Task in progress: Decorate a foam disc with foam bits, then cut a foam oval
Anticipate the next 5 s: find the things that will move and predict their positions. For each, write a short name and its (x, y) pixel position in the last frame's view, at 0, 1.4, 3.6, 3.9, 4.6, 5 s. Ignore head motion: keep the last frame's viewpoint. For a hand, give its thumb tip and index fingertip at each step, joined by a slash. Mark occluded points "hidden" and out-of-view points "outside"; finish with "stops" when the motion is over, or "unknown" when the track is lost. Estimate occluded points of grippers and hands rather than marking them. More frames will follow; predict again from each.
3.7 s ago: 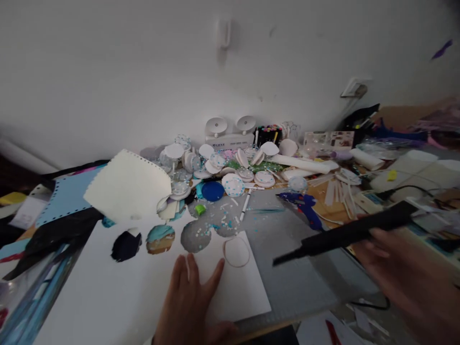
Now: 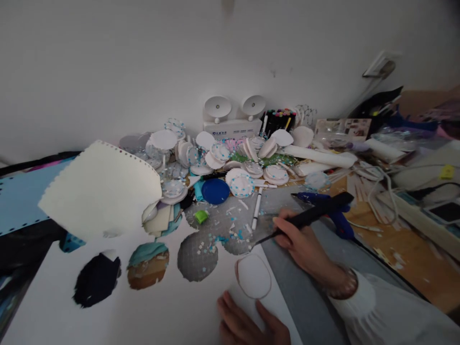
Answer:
black utility knife: (310, 215) (333, 212) (310, 268) (305, 272) (306, 281) (303, 282)
white foam sheet with cut-out holes: hidden (142, 312) (155, 303) stops
right hand: (271, 218)/(280, 232) (288, 219)/(283, 222) (290, 261)/(282, 261) (286, 261)/(276, 262) (291, 273)/(278, 268) (290, 270)/(277, 268)

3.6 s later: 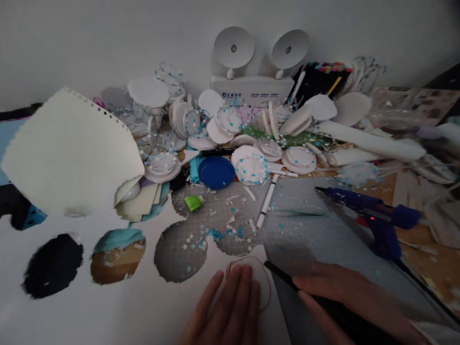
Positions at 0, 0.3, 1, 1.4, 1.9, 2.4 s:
black utility knife: (338, 312) (330, 318) (327, 327) (322, 327) hidden hidden
white foam sheet with cut-out holes: (115, 311) (114, 312) (114, 312) (114, 313) (114, 314) (100, 329)
left hand: (249, 317)/(257, 285) (250, 315)/(257, 284) (249, 322)/(257, 285) (248, 321)/(257, 283) (250, 318)/(257, 286) (255, 327)/(259, 288)
right hand: (305, 288)/(293, 287) (298, 288)/(284, 288) (302, 303)/(285, 295) (301, 298)/(283, 295) unknown

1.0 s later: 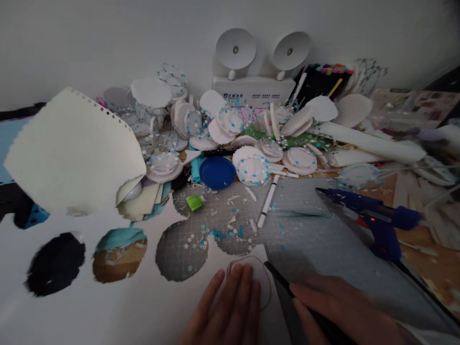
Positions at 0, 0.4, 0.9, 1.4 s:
white foam sheet with cut-out holes: (116, 310) (116, 311) (116, 313) (103, 327)

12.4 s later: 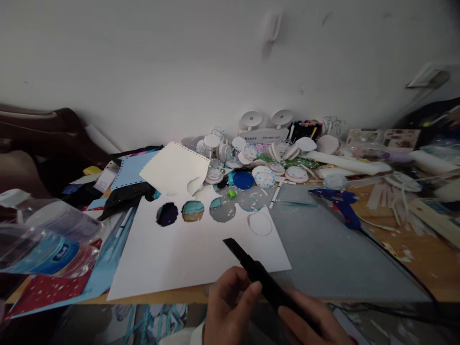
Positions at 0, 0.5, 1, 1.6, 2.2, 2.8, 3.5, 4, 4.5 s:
black utility knife: (272, 289) (274, 288) (318, 268) (313, 211) (301, 205) (297, 201) (298, 203) (301, 203) (304, 217)
left hand: (259, 282)/(255, 288) (261, 282)/(258, 288) (295, 262)/(287, 272) (271, 263)/(272, 235) (260, 252)/(270, 241) (263, 255)/(270, 242) (263, 256)/(272, 241) stops

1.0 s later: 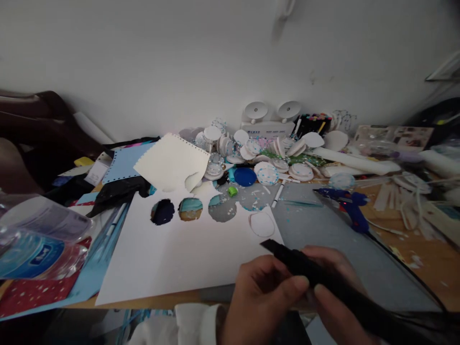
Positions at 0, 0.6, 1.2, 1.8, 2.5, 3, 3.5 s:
black utility knife: (334, 287) (323, 214) (309, 208) (304, 203) (306, 205) (309, 205) (311, 220)
left hand: (311, 281)/(297, 287) (273, 268)/(275, 238) (262, 255)/(273, 243) (265, 258)/(273, 245) (265, 259)/(274, 244) stops
right hand: (309, 279)/(304, 256) (289, 206)/(288, 198) (280, 211)/(273, 207) (276, 209)/(271, 210) (277, 210)/(268, 210) (283, 210)/(278, 205) (284, 222)/(276, 215)

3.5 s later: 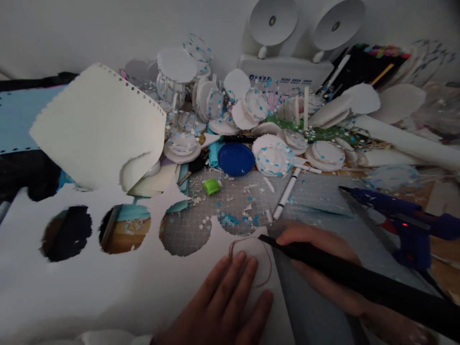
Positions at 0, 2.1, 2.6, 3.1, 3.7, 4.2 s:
black utility knife: (356, 279) hidden hidden (331, 309) (333, 304) (330, 311)
left hand: (254, 324)/(268, 293) (251, 319)/(271, 291) (253, 321)/(270, 290) (250, 317)/(270, 292) (246, 311)/(268, 284) (249, 311)/(268, 283)

